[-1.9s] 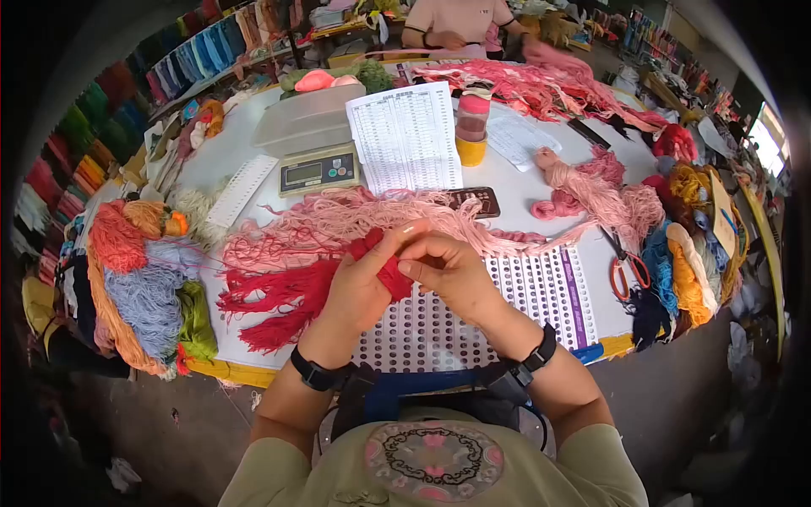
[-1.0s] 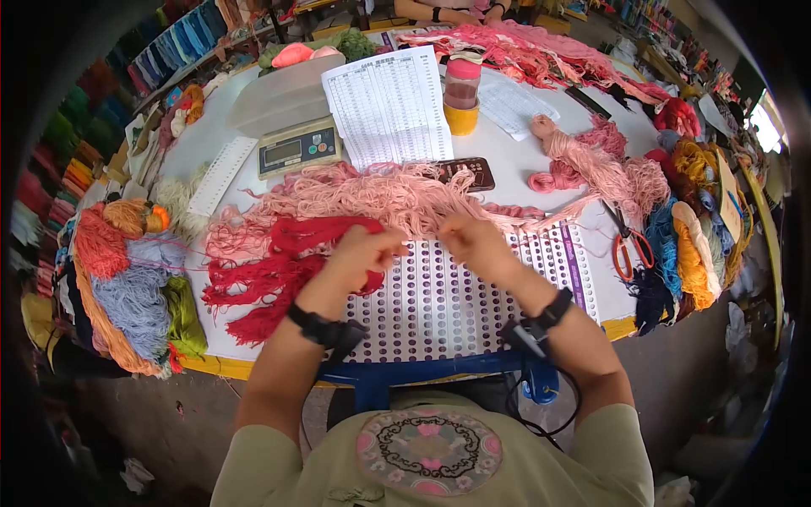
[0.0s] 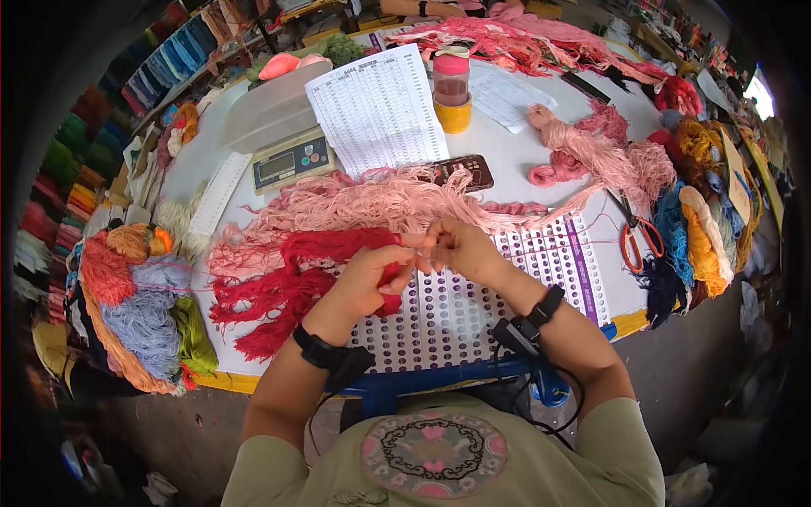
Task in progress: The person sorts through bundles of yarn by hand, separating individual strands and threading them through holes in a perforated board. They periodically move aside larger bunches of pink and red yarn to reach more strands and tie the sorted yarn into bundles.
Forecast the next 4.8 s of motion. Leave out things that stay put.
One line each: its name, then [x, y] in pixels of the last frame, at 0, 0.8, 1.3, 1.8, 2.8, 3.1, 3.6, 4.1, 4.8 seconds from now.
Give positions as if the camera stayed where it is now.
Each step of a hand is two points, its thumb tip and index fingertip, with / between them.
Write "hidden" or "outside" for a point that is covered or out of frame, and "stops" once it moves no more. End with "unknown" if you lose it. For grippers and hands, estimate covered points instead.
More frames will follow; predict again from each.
red yarn bundle: [304, 273] [252, 288] [287, 308] [283, 307] [296, 281] [312, 273] [310, 272] [313, 274] [276, 283]
white perforated thread cards: [456, 299] [441, 305] [447, 310] [447, 310] [447, 310] [460, 300] [462, 300] [459, 303] [443, 302]
left hand: [410, 254]/[419, 255] [273, 231]/[299, 236] [352, 232]/[397, 222] [345, 229]/[386, 221] [390, 239]/[395, 243] [426, 259]/[424, 260] [424, 245]/[426, 246] [442, 258]/[445, 262] [279, 219]/[310, 220]
right hand: [428, 251]/[429, 245] [422, 247]/[423, 245] [390, 271]/[388, 264] [394, 263]/[391, 258] [486, 214]/[485, 210] [447, 244]/[448, 244] [448, 247]/[450, 243] [437, 244]/[434, 232] [428, 249]/[427, 242]

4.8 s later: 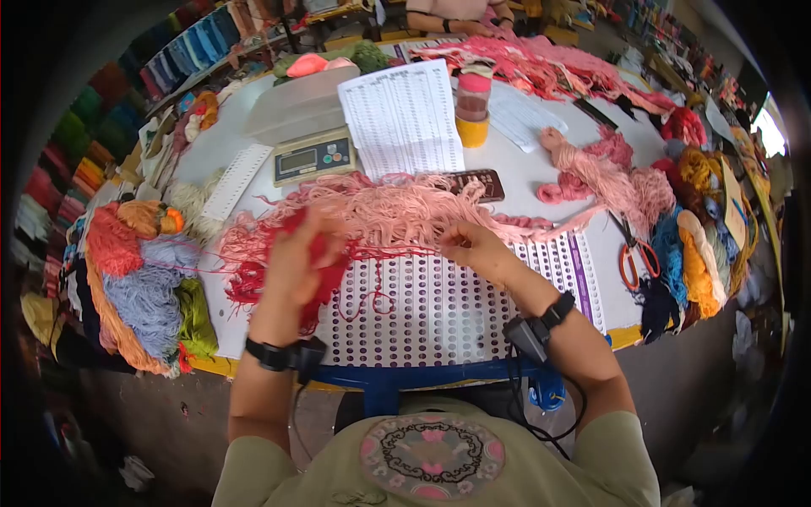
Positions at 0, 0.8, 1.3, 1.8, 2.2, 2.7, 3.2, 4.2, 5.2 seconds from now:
red yarn bundle: [298, 266] [314, 279] [362, 281] [293, 277] [328, 262] [350, 258] [356, 261] [310, 267] [321, 300]
white perforated thread cards: [450, 304] [468, 302] [468, 302] [468, 302] [472, 305] [483, 303] [485, 303] [474, 307] [459, 310]
left hand: [309, 205]/[337, 210] [404, 232]/[429, 220] [354, 205]/[375, 204] [240, 215]/[251, 204] [454, 253]/[451, 256] [466, 251]/[466, 255] [459, 251]/[469, 245] [361, 245]/[374, 218] [429, 244]/[455, 227]
right hand: [443, 250]/[442, 245] [422, 254]/[422, 250] [481, 218]/[482, 216] [648, 189]/[646, 192] [468, 249]/[468, 244] [477, 245]/[474, 228] [473, 252]/[469, 234] [447, 240]/[447, 232] [447, 256]/[443, 252]

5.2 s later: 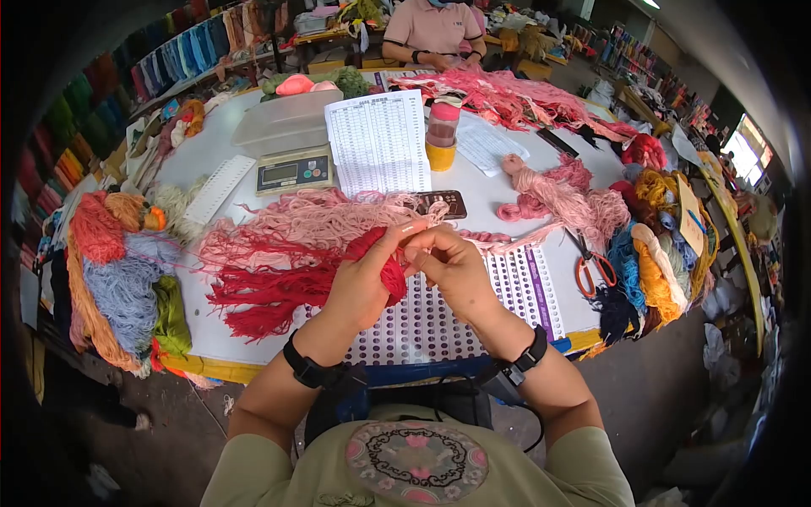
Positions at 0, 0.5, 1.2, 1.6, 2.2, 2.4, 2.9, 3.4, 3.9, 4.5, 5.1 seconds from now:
red yarn bundle: [304, 285] [309, 281] [289, 276] [312, 267] [320, 260] [330, 257] [312, 253] [328, 259] [328, 265] [329, 267] [338, 255]
white perforated thread cards: [424, 308] [424, 308] [424, 308] [438, 302] [443, 300] [442, 299] [431, 310] [439, 307] [439, 307] [439, 307] [451, 300]
left hand: [400, 238]/[422, 228] [389, 227]/[413, 218] [274, 205]/[282, 199] [428, 268]/[424, 272] [422, 247]/[426, 250] [439, 256]/[450, 257] [288, 199]/[289, 204] [401, 205]/[431, 203] [418, 217]/[449, 216] [316, 196]/[325, 192] [449, 254]/[447, 260]
right hand: [415, 251]/[411, 247] [411, 250]/[408, 241] [611, 204]/[606, 200] [448, 262]/[449, 258] [450, 258]/[452, 254] [445, 256]/[444, 250] [441, 271]/[445, 263] [422, 243]/[422, 238] [433, 250]/[430, 247] [621, 218]/[617, 212] [463, 254]/[463, 254]

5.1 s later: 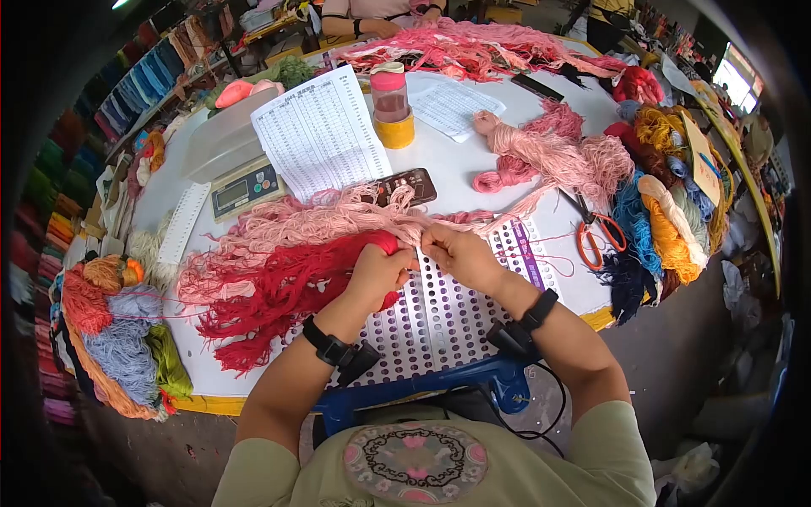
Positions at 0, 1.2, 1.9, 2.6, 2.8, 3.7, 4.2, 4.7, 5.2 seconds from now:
red yarn bundle: [289, 281] [294, 283] [296, 281] [293, 284] [290, 288] [287, 292] [290, 272] [260, 294] [301, 315]
left hand: [415, 254]/[414, 260] [405, 258]/[392, 264] [409, 254]/[394, 261] [400, 242]/[400, 256] [397, 254]/[398, 266] [395, 259]/[395, 257] [259, 228]/[261, 237] [279, 238]/[299, 251] [375, 240]/[421, 225]
right hand: [432, 250]/[432, 249] [431, 255]/[433, 253] [429, 260]/[432, 255] [430, 257]/[433, 250] [437, 256]/[439, 249] [426, 247]/[423, 244] [426, 254]/[425, 253] [477, 208]/[475, 202] [417, 282]/[412, 279]

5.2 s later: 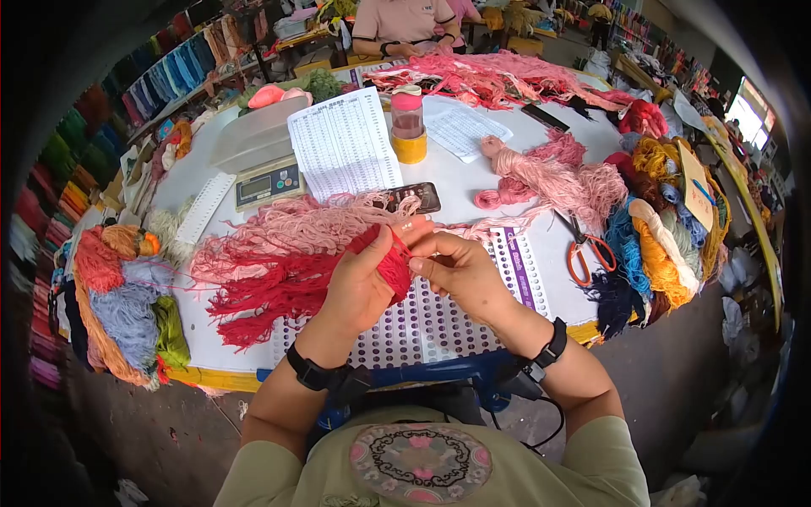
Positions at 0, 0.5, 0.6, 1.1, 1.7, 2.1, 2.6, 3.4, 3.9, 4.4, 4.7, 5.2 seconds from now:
red yarn bundle: [310, 281] [311, 284] [311, 285] [314, 284] [276, 269] [313, 268] [309, 266] [295, 258] [306, 276] [309, 280] [311, 278] [313, 269]
left hand: [381, 224]/[420, 219] [403, 234]/[429, 228] [407, 238]/[429, 231] [414, 239]/[432, 232] [323, 222]/[333, 219] [427, 262]/[422, 266] [418, 256]/[418, 262] [256, 211]/[252, 219] [360, 199]/[405, 197] [395, 212]/[424, 206] [352, 200]/[370, 199] [422, 241]/[426, 247]
right hand: [412, 265]/[408, 263] [427, 255]/[422, 256] [429, 254]/[423, 255] [442, 245]/[435, 243] [569, 206]/[562, 198] [441, 250]/[441, 251] [442, 252]/[445, 249] [438, 262]/[438, 257] [407, 242]/[403, 234] [420, 250]/[417, 249] [521, 193]/[511, 200] [477, 239]/[474, 238]

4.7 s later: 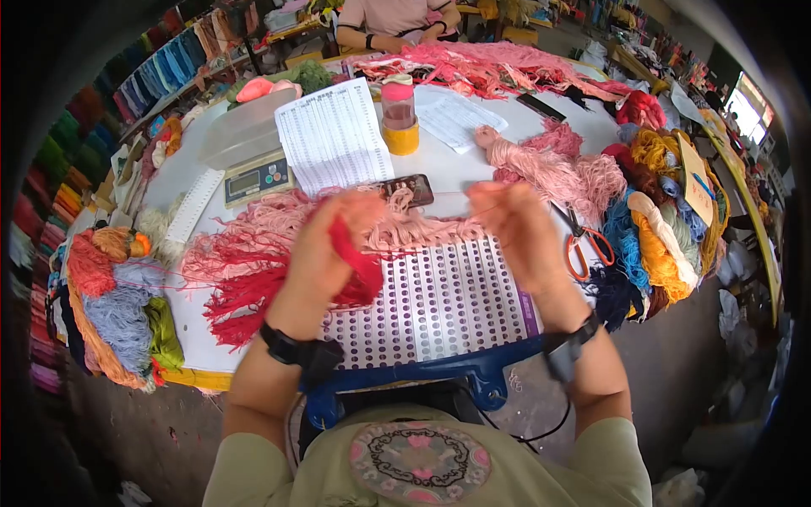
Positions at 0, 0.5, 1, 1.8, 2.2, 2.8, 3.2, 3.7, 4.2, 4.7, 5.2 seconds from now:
red yarn bundle: [298, 279] [302, 268] [311, 264] [317, 264] [324, 262] [351, 260] [355, 261] [310, 276] [315, 266] [301, 272] [290, 259]
white perforated thread cards: [405, 307] [405, 307] [418, 298] [414, 299] [426, 301] [444, 301] [434, 298] [420, 306] [408, 305] [405, 306] [399, 306]
left hand: [339, 196]/[358, 194] [414, 236]/[418, 242] [437, 248]/[438, 253] [431, 254]/[428, 262] [440, 249]/[443, 241] [439, 251]/[446, 246] [366, 226]/[359, 239] [323, 209]/[334, 208] [434, 258]/[431, 248] [381, 222]/[389, 234] [247, 186]/[253, 185]
right hand: [517, 187]/[507, 195] [471, 234]/[468, 232] [450, 241]/[452, 237] [451, 249]/[446, 241] [448, 246]/[441, 235] [443, 254]/[449, 247] [443, 261]/[444, 247] [440, 243]/[442, 244] [443, 239]/[441, 242] [451, 240]/[447, 234] [450, 244]/[448, 237]

